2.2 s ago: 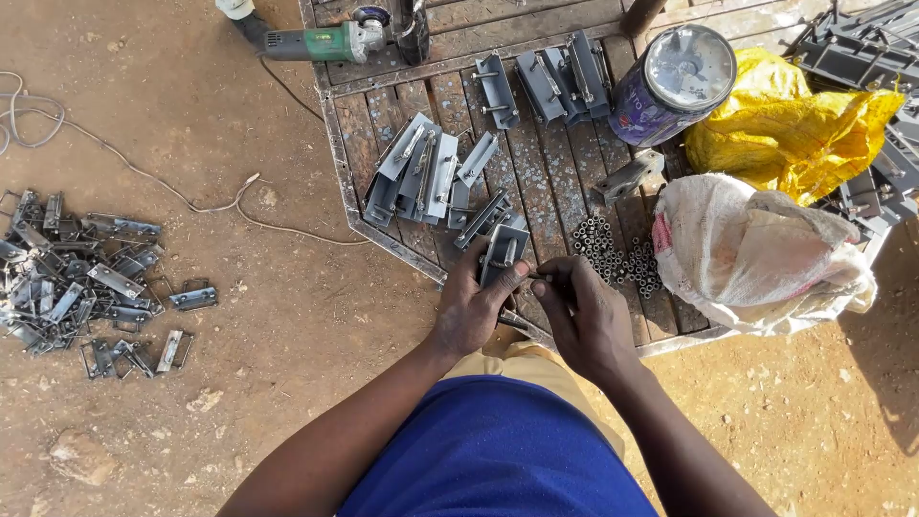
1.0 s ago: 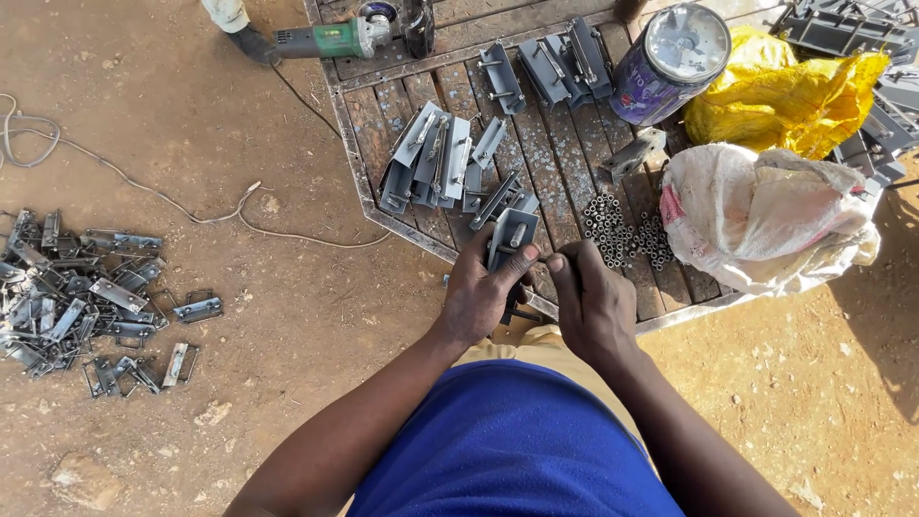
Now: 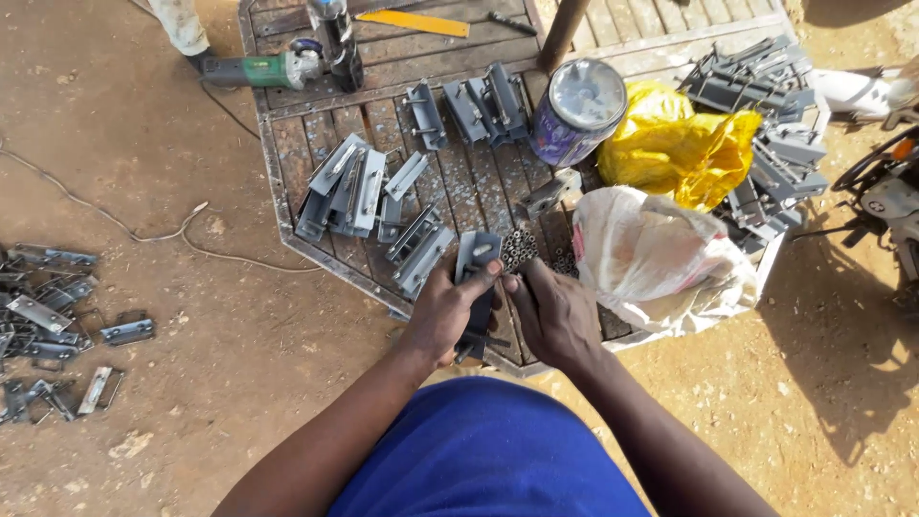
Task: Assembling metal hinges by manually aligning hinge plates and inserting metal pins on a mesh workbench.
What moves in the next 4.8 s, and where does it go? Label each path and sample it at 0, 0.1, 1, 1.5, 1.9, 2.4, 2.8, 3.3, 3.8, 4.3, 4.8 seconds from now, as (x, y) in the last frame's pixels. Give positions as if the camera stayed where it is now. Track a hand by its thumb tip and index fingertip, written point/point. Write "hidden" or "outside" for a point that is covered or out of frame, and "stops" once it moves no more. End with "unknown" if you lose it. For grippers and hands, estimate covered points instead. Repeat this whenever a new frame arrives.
grey metal hinge bracket with bolts: (477, 273) (493, 273) (495, 268) (486, 250) (466, 260) (472, 262) (468, 265) (476, 267) (484, 261) (485, 267) (481, 272)
left hand: (494, 267)/(497, 269) (516, 264)/(510, 258) (518, 265)/(506, 255) (506, 249)/(495, 240) (485, 244)/(455, 221) (504, 281)/(470, 230) (498, 284)/(463, 225) (504, 285)/(469, 225) (513, 282)/(478, 225) (510, 287)/(481, 234) (508, 286)/(482, 243)
right hand: (513, 283)/(529, 291) (532, 262)/(534, 298) (528, 265)/(525, 292) (525, 242)/(543, 277) (540, 286)/(520, 280) (533, 280)/(516, 268) (525, 290)/(516, 276) (526, 272)/(525, 306) (531, 264)/(530, 305) (534, 267)/(530, 299) (531, 296)/(530, 285)

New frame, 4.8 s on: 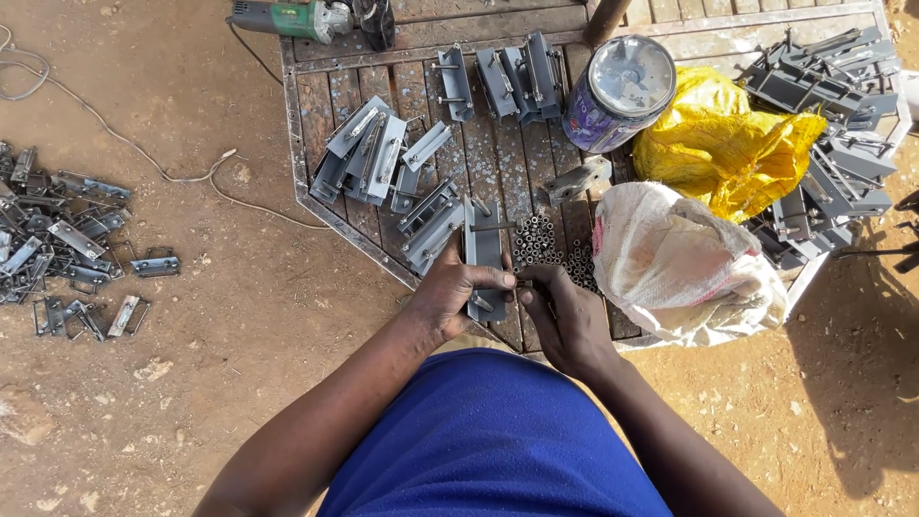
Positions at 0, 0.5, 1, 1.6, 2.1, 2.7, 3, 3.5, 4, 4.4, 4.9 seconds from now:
grey metal hinge bracket with bolts: (484, 260) (485, 267) (476, 268) (463, 297) (449, 325) (463, 323) (463, 315) (464, 307) (483, 309) stops
small steel nut: hidden hidden (507, 232) (494, 273) (478, 295) (494, 294) (494, 288) (486, 274) hidden hidden hidden
small steel nut: (526, 283) (520, 285) (515, 286) (495, 331) (486, 352) (500, 351) (499, 345) hidden hidden hidden hidden
left hand: (508, 279)/(490, 229) (506, 284)/(491, 234) (497, 264)/(495, 257) (443, 265)/(460, 263) (441, 292)/(447, 288) (462, 292)/(463, 288) (458, 287)/(468, 292) (438, 266)/(468, 276) (461, 265)/(473, 264) stops
right hand: (528, 296)/(531, 282) (526, 271)/(528, 302) (569, 254)/(555, 281) (550, 246)/(547, 222) (548, 240)/(551, 222) (559, 256)/(556, 241) (566, 239)/(562, 234) (534, 268)/(524, 255) (517, 275)/(514, 261) (515, 270)/(510, 267) (520, 265)/(516, 274)

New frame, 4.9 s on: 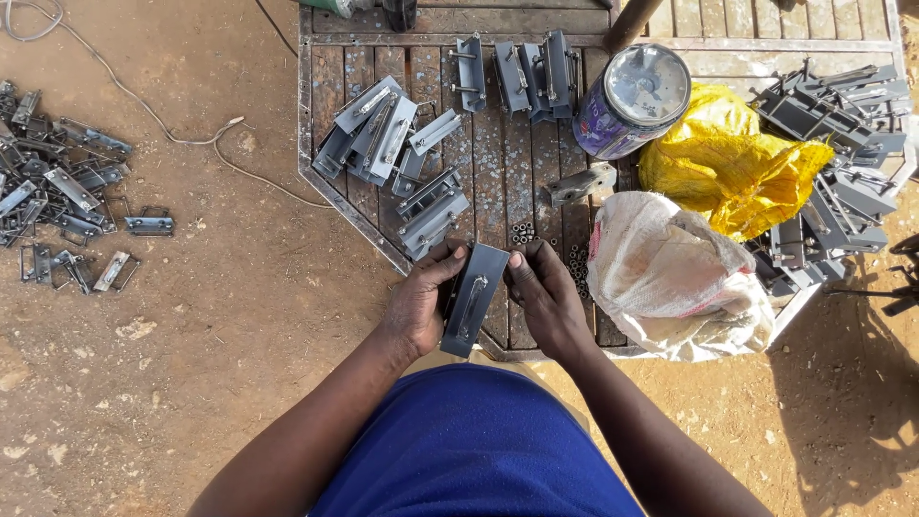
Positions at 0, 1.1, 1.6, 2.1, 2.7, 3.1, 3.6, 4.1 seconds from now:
grey metal hinge bracket with bolts: (474, 299) (487, 297) (484, 298) (488, 297) (489, 273) (495, 277) (491, 270) (466, 268)
left hand: (461, 251)/(471, 250) (477, 250)/(483, 243) (472, 249)/(479, 244) (467, 245)/(485, 245) (473, 239)/(471, 233) (482, 241)/(483, 232) (479, 234)/(487, 227) (456, 228)/(469, 226)
right hand: (513, 257)/(508, 267) (548, 230)/(527, 287) (577, 276)/(547, 263) (549, 277)/(539, 256) (542, 320)/(526, 299) (543, 334)/(532, 312) (526, 296)/(523, 332) (493, 305)/(503, 317)

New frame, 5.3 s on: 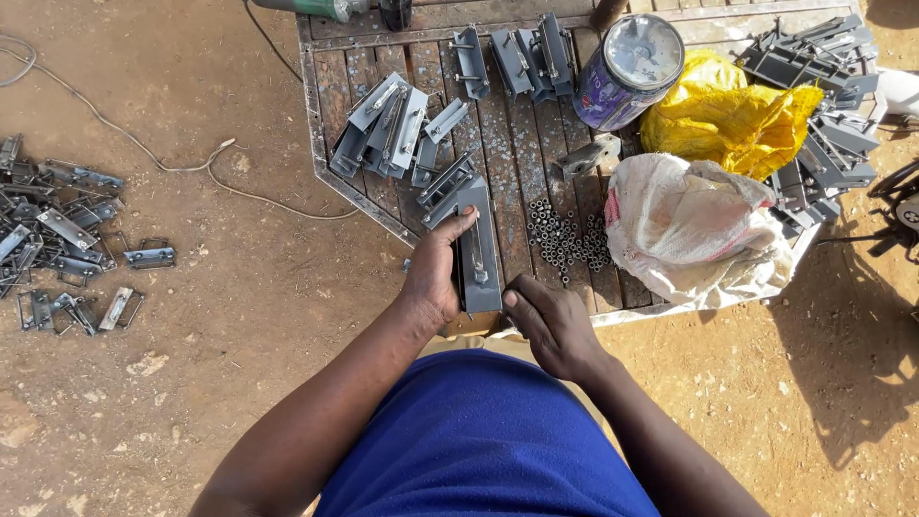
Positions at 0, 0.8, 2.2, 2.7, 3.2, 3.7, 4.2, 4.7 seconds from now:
grey metal hinge bracket with bolts: (478, 248) (453, 255) (476, 195) (504, 63) (499, 72) stops
left hand: (467, 210)/(481, 211) (442, 213)/(456, 222) (476, 163)/(478, 148) (505, 155)/(486, 141) (413, 226)/(418, 219) (349, 333)/(354, 321) (376, 330)/(371, 320) (401, 294)/(390, 291)
right hand: (510, 295)/(513, 311) (482, 314)/(483, 310) (499, 211)/(494, 192) (497, 93)/(520, 63) (472, 168)/(473, 160) (416, 292)/(415, 289) (429, 300)/(429, 298) (446, 279)/(447, 278)

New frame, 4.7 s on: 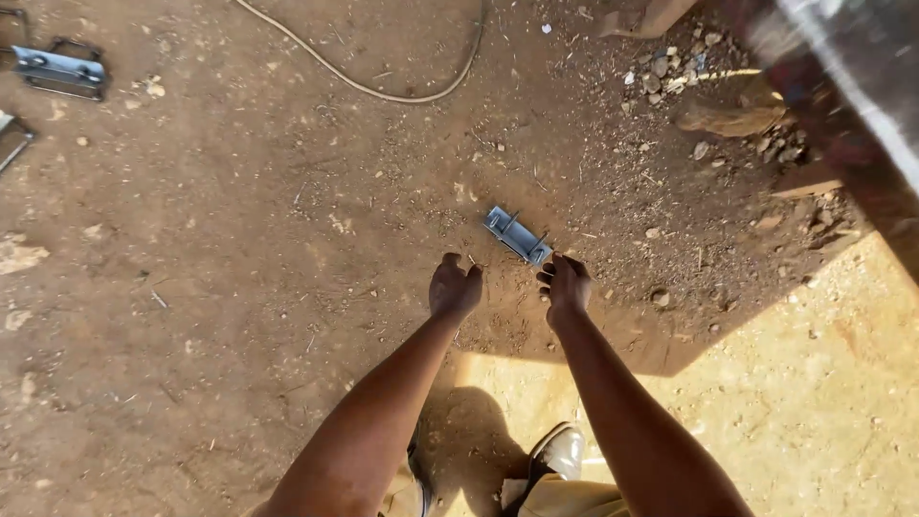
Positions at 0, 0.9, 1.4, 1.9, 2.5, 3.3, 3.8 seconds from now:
grey metal hinge bracket with bolts: (517, 236) (508, 245) (513, 243) (559, 218) hidden hidden hidden
left hand: (480, 262)/(457, 251) (507, 237)/(493, 241) (511, 228)/(515, 230) (545, 242)/(536, 250) unknown
right hand: (559, 257)/(557, 257) (527, 253)/(542, 245) (526, 251)/(533, 236) (555, 285)/(557, 251) unknown

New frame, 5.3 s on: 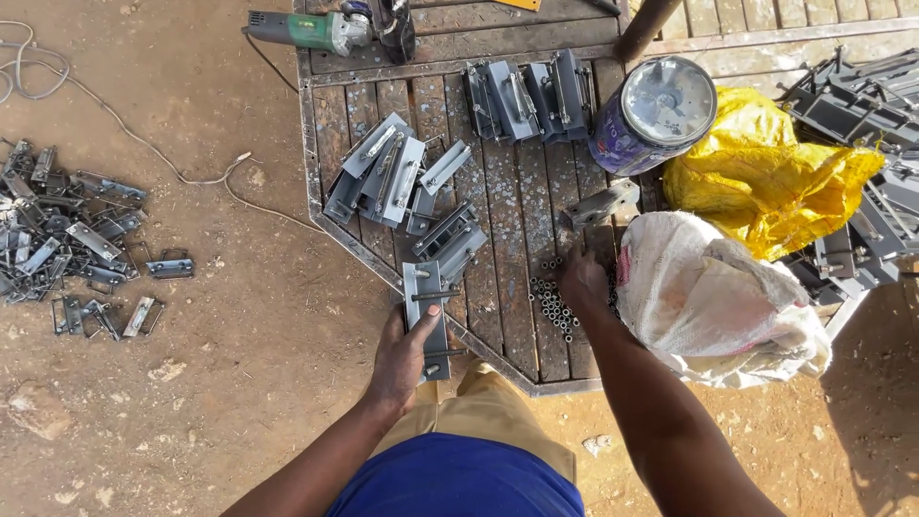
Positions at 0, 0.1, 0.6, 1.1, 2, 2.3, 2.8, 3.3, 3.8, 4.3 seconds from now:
grey metal hinge bracket with bolts: (427, 319) (433, 322) (464, 305) (492, 295) (495, 290) (496, 297) (503, 294) (503, 290) stops
small steel nut: hidden hidden (549, 279) (534, 285) (537, 292) hidden hidden hidden hidden (539, 282)
left hand: (433, 309)/(436, 305) (440, 308)/(438, 298) (476, 285)/(476, 283) (510, 282)/(501, 272) (511, 283)/(501, 278) (515, 283)/(508, 299) (522, 295)/(505, 279) (522, 287)/(512, 271) (522, 280)/(515, 265) (520, 277)/(510, 264)
right hand: (567, 252)/(579, 254) (571, 264)/(579, 259) (562, 282)/(543, 276) (539, 292)/(525, 277) (534, 302)/(534, 290) (529, 297)/(538, 290) (547, 270)/(547, 305) (550, 271)/(541, 301) (550, 273)/(541, 298) (545, 288)/(546, 291)

